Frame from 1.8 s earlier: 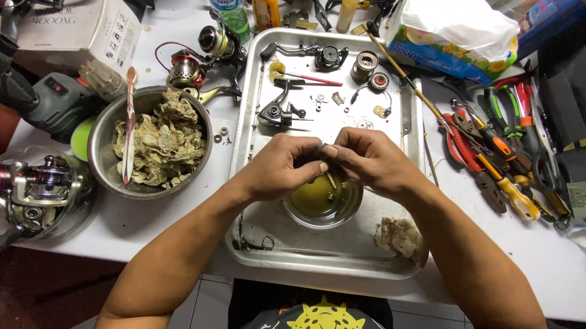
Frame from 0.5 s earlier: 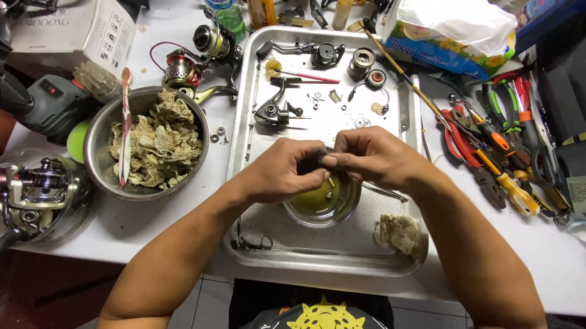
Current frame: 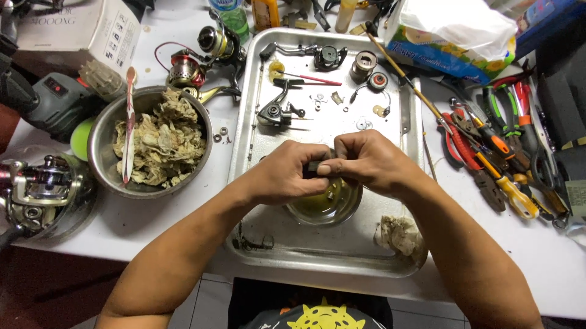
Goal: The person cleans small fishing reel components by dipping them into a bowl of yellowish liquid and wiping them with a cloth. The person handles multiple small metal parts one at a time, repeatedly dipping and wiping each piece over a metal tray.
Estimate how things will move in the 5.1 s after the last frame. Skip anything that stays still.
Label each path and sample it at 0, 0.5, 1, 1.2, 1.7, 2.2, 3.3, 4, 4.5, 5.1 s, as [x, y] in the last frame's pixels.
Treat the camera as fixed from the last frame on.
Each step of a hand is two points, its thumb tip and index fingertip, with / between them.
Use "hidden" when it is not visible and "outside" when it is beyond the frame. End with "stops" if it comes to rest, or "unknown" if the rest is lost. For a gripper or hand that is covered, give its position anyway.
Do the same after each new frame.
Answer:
small dark scrap of abrasive cloth: [314, 167] [328, 159] [316, 159] [325, 156] [327, 157] [333, 157] [325, 174] stops
left hand: [325, 180]/[323, 179] [323, 175]/[318, 178] [328, 175]/[329, 177] [328, 171]/[326, 174] [330, 171]/[326, 177] [326, 169]/[322, 175] [325, 164]/[325, 182] stops
right hand: [321, 170]/[338, 173] [327, 163]/[340, 172] [324, 160]/[336, 171] [325, 159]/[336, 170] [327, 159]/[335, 172] [330, 156]/[334, 170] [329, 175]/[329, 178] [331, 178]/[332, 181] stops

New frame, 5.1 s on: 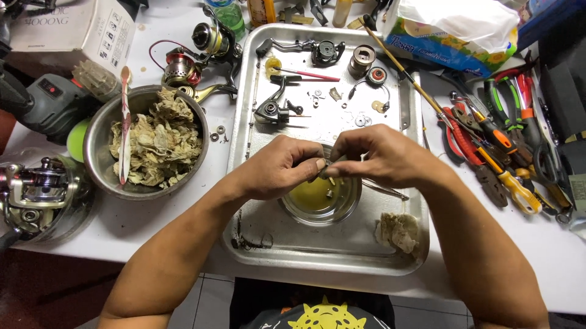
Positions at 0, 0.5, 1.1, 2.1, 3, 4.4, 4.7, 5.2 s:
small dark scrap of abrasive cloth: [324, 174] [320, 182] [342, 151] [320, 187] [326, 183] [318, 187] [324, 167] [323, 172]
right hand: [333, 173]/[331, 168] [326, 182]/[331, 178] [350, 148]/[353, 157] [325, 181]/[330, 178] [332, 179]/[339, 176] [321, 183]/[327, 184] [327, 166]/[331, 180] [327, 169]/[332, 171]

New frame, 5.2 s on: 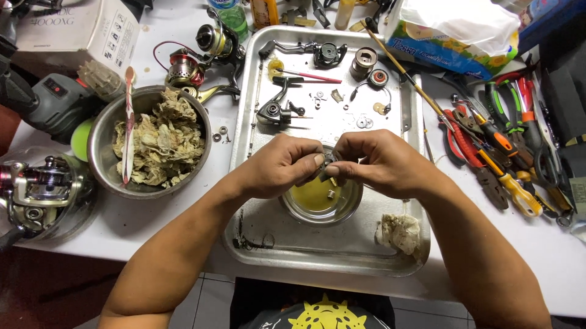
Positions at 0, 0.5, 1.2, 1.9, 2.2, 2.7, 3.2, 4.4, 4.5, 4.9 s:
small dark scrap of abrasive cloth: [324, 174] [344, 140] [328, 148] [332, 151] [330, 151] [329, 151] [327, 153] [332, 153] [334, 158] [328, 170]
left hand: [324, 156]/[318, 179] [321, 157]/[318, 176] [333, 159]/[329, 171] [328, 163]/[332, 172] [331, 163]/[332, 170] [325, 159]/[331, 167] [330, 166]/[330, 171] [329, 161]/[323, 170] [330, 160]/[326, 169] [323, 154]/[321, 171]
right hand: [328, 171]/[333, 173] [347, 136]/[347, 152] [329, 145]/[331, 156] [334, 150]/[335, 162] [330, 148]/[332, 161] [331, 148]/[331, 160] [329, 154]/[336, 166] [331, 150]/[331, 159] [331, 157]/[332, 162] [333, 172]/[339, 173]

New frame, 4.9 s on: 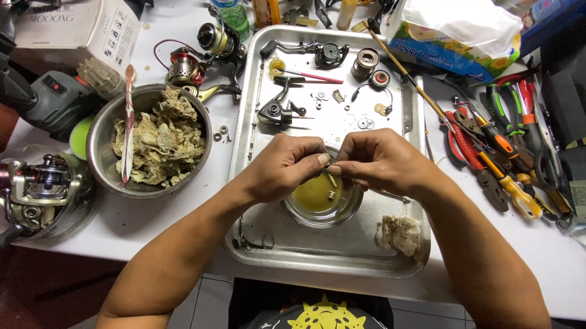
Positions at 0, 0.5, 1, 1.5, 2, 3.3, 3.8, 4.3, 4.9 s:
small round metal gear: [329, 159] [329, 160] [329, 161] [330, 163] [329, 164] [323, 161] [328, 159] [330, 165] [332, 173]
small dark scrap of abrasive cloth: [329, 170] [328, 169] [323, 175] [329, 173] [327, 174] [328, 156] [334, 160] [328, 178] [328, 185]
left hand: [324, 154]/[322, 172] [324, 155]/[325, 171] [326, 157]/[326, 175] [326, 158]/[326, 175] [327, 158]/[328, 175] [321, 151]/[319, 171] [325, 149]/[326, 169] [330, 160]/[324, 181] [329, 169]/[323, 188]
right hand: [334, 173]/[339, 173] [331, 171]/[339, 171] [326, 173]/[334, 173] [335, 171]/[339, 167] [332, 173]/[335, 168] [331, 157]/[334, 166] [333, 157]/[332, 166] [331, 177]/[332, 179] [335, 183]/[334, 184]

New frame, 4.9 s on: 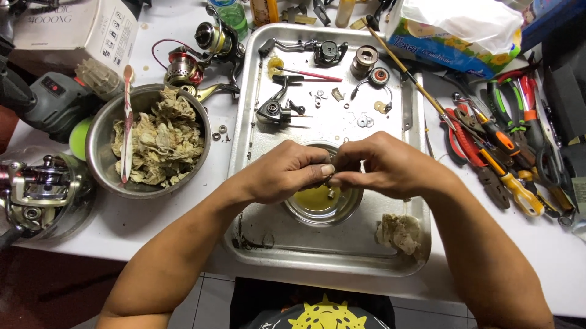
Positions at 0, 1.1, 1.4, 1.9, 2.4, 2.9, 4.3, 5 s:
small round metal gear: [332, 171] [331, 175] [330, 175] [332, 171] [332, 169] [332, 173] [325, 167] [328, 154]
small dark scrap of abrasive cloth: [329, 183] [333, 183] [332, 182] [324, 185] [326, 183] [333, 179] [347, 149] [334, 151]
left hand: [329, 167]/[323, 186] [330, 169]/[324, 189] [328, 166]/[323, 186] [327, 166]/[324, 184] [327, 164]/[326, 182] [329, 166]/[331, 183] [321, 158]/[324, 177] [327, 154]/[327, 169]
right hand: [335, 181]/[334, 182] [335, 180]/[336, 184] [337, 178]/[338, 182] [331, 182]/[333, 181] [331, 183]/[334, 178] [333, 178]/[336, 181] [348, 146]/[348, 159] [335, 151]/[336, 161]

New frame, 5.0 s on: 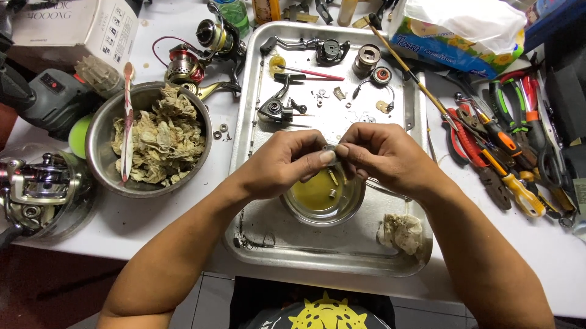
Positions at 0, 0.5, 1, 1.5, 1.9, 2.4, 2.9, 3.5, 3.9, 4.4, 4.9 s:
left hand: [330, 154]/[330, 168] [335, 169]/[334, 179] [335, 170]/[330, 180] [337, 168]/[332, 180] [333, 166]/[329, 177] [329, 162]/[323, 174] [335, 170]/[331, 180] [334, 172]/[334, 180] [337, 172]/[333, 182] [331, 156]/[328, 166] [334, 172]/[332, 179]
right hand: [338, 150]/[338, 161] [333, 155]/[337, 167] [330, 156]/[336, 171] [331, 154]/[336, 170] [338, 151]/[337, 167] [339, 157]/[333, 148] [330, 150]/[333, 165] [328, 155]/[336, 171] [330, 157]/[338, 173] [339, 153]/[339, 166] [338, 158]/[341, 168]

